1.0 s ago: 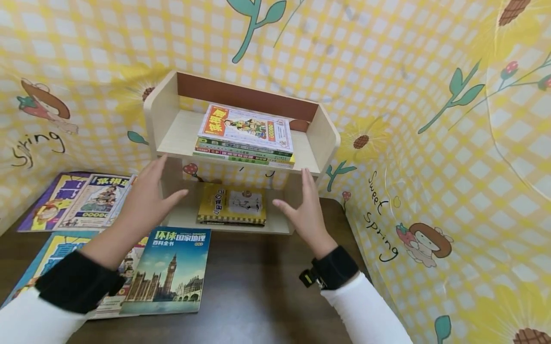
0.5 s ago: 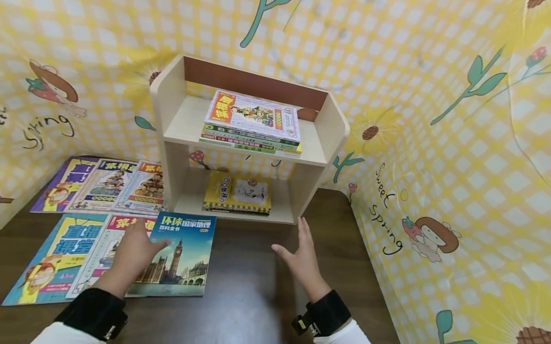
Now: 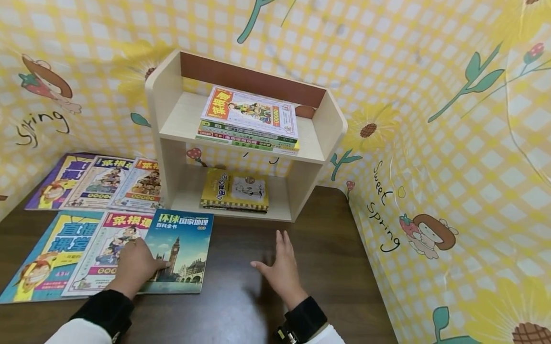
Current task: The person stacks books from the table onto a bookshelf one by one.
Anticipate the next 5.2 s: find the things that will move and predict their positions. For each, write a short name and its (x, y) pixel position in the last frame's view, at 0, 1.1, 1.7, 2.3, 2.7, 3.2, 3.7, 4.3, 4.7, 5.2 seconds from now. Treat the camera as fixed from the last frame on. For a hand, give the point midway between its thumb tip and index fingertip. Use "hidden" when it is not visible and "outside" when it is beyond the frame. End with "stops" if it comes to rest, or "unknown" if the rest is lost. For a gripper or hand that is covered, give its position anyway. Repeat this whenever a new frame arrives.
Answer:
blue book with Big Ben cover: (176, 251) (181, 247) (216, 233) (232, 236) (232, 245) (235, 249) (237, 232) (226, 208) (229, 208) (230, 207)
left hand: (149, 256) (156, 246) (186, 237) (186, 230) (184, 221) (192, 232) (196, 228) (188, 214) (195, 213) (200, 212)
right hand: (257, 244) (237, 245) (237, 245) (257, 238) (262, 238) (264, 234) (276, 213) (255, 221) stops

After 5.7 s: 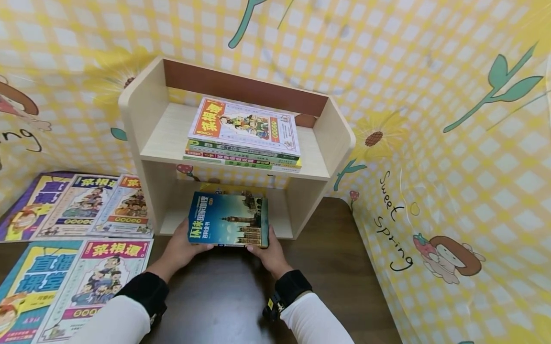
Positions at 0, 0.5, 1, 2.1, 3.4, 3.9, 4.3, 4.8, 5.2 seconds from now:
blue book with Big Ben cover: (228, 220) (231, 209) (232, 205) stops
white book with pink title banner: (101, 288) (101, 288) (101, 288) (101, 288) (123, 294) (190, 273) (211, 264) (223, 266) (229, 279)
left hand: (199, 224) (202, 216) (202, 212) (128, 248) (94, 291) (157, 274) (180, 267) (189, 273) (173, 266)
right hand: (252, 233) (254, 223) (253, 218) (254, 238) (241, 266) (233, 261) (235, 267) (247, 264) (253, 270)

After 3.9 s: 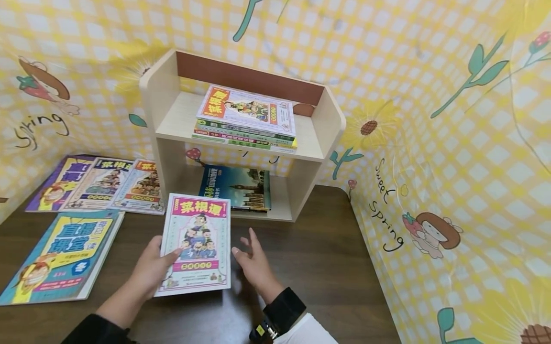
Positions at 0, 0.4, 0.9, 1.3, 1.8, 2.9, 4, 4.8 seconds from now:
white book with pink title banner: (196, 244) (215, 237) (226, 239) (231, 250) (225, 253) (225, 225) (229, 219) (231, 207)
left hand: (168, 242) (188, 237) (196, 242) (182, 235) (187, 236) (186, 229) (197, 223) (205, 211)
right hand: (235, 235) (236, 240) (248, 238) (253, 243) (250, 240) (259, 214) (251, 228) (253, 218)

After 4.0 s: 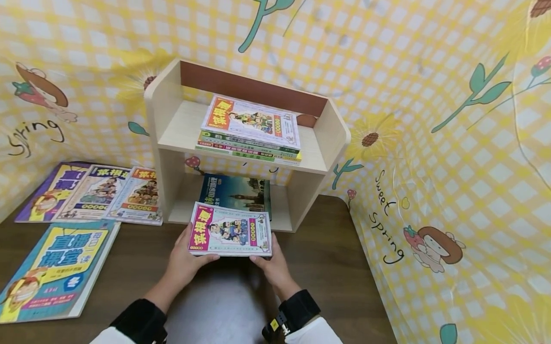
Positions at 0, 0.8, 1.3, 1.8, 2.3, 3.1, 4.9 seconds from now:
white book with pink title banner: (230, 230) (232, 216) (234, 205) (235, 200) stops
turquoise and yellow book: (56, 269) (56, 269) (56, 269) (56, 269) (56, 269) (56, 269) (67, 275)
left hand: (197, 234) (205, 222) (210, 212) (209, 207) (208, 206) (201, 209) (30, 286)
right hand: (253, 240) (254, 229) (253, 218) (254, 214) (253, 212) (258, 228) (263, 268)

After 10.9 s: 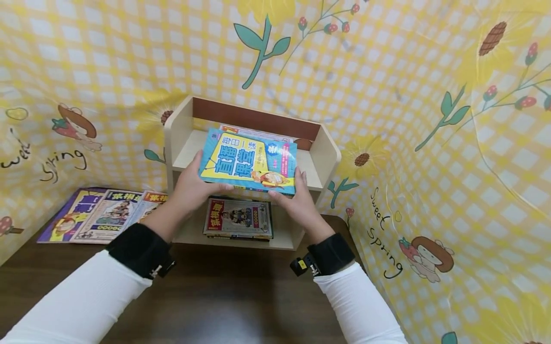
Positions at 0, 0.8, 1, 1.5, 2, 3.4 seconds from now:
turquoise and yellow book: (249, 161) (252, 149) (253, 148) (253, 146) (253, 144) (253, 139)
left hand: (211, 165) (225, 152) (224, 149) (223, 145) (221, 145) (124, 212)
right hand: (277, 176) (273, 161) (272, 159) (272, 156) (271, 156) (258, 251)

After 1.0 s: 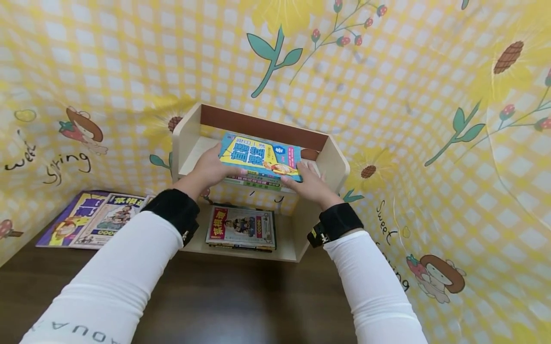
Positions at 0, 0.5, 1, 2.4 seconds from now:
left hand: (233, 157) (231, 153) (230, 153) (127, 218)
right hand: (281, 169) (280, 165) (279, 165) (263, 263)

